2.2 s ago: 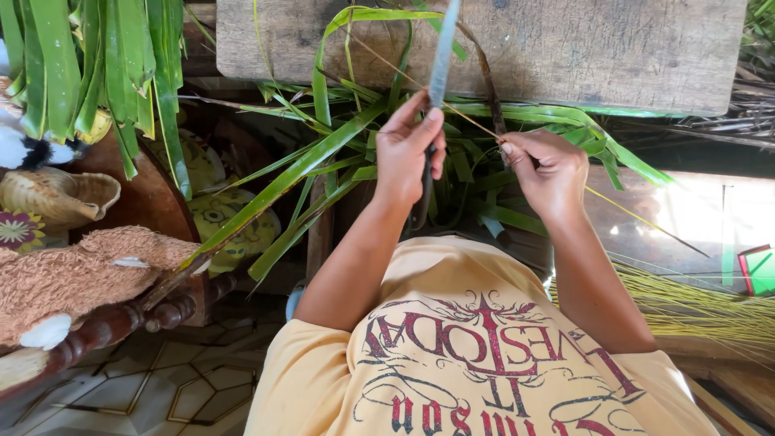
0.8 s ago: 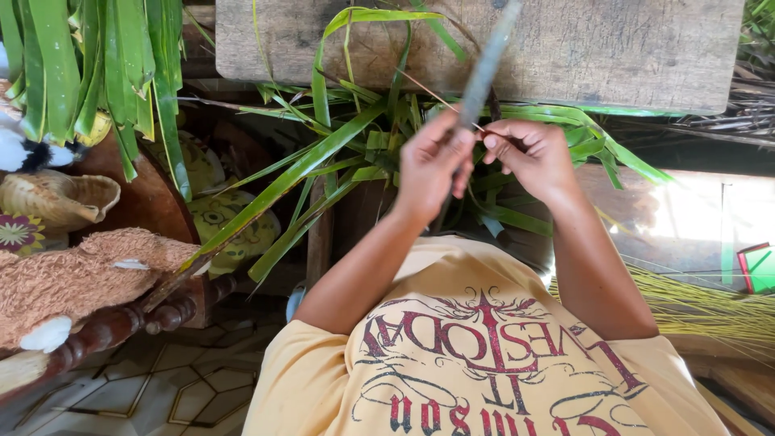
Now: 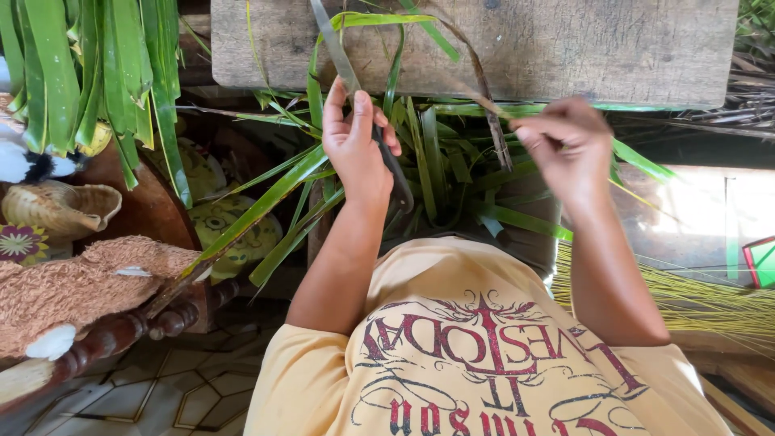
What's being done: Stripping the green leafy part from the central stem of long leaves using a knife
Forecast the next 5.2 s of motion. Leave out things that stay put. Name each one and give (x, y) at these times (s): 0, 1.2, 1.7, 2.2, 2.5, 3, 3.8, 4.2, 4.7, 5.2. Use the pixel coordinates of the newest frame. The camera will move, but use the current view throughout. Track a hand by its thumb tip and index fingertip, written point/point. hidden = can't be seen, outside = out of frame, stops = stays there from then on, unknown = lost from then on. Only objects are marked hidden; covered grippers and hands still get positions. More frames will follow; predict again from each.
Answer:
black-handled knife: (357, 94) (446, 97) (492, 141) (471, 126) (414, 97) (441, 111) (455, 119) (399, 88) (482, 139) (453, 115)
thin yellow leaf stem: (545, 136) (432, 83) (456, 98) (463, 105) (479, 137) (516, 164) (518, 165) (543, 180) (550, 175) (555, 192)
left hand: (362, 96)/(346, 79) (448, 115)/(440, 80) (492, 155)/(491, 115) (472, 137)/(466, 107) (419, 102)/(407, 74) (442, 121)/(434, 93) (458, 128)/(449, 102) (401, 91)/(391, 70) (483, 147)/(476, 117) (456, 121)/(447, 96)
right hand: (516, 125)/(517, 119) (530, 118)/(526, 103) (504, 135)/(495, 144) (493, 138)/(484, 142) (494, 150)/(485, 154) (479, 142)/(471, 142) (484, 140)/(477, 135) (501, 154)/(495, 152) (505, 138)/(496, 136) (498, 141)/(489, 139)

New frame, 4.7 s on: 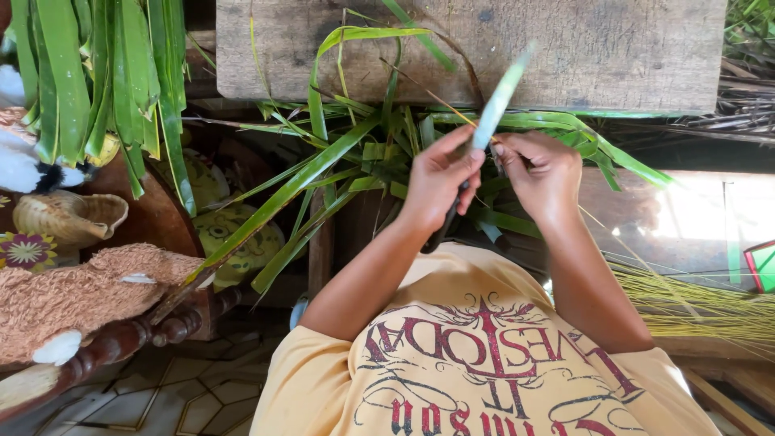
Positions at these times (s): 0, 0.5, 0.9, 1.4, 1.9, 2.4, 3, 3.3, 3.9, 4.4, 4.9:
black-handled knife: (478, 145) (450, 123) (459, 132) (432, 117) (439, 119) (473, 146) (445, 113) (518, 148) (566, 196) (580, 224) (554, 197)
thin yellow leaf stem: (545, 179) (551, 196) (561, 216) (568, 203) (568, 209) (548, 189) (596, 218) (645, 252) (637, 259) (647, 270) hidden
left hand: (480, 153)/(472, 124) (452, 129)/(444, 104) (462, 141)/(454, 109) (435, 123)/(430, 97) (443, 128)/(430, 98) (477, 152)/(474, 122) (464, 124)/(454, 110) (528, 169)/(524, 150) (565, 217)/(568, 201) (585, 240)/(583, 230) (555, 219)/(555, 194)
right hand: (501, 145)/(492, 142) (494, 147)/(485, 145) (500, 148)/(491, 148) (506, 153)/(501, 149) (505, 150)/(497, 148) (497, 154)/(492, 149) (564, 204)/(558, 202) (595, 227)/(590, 220) (600, 244)/(598, 237) (617, 261)/(609, 263) (591, 230)/(589, 222)

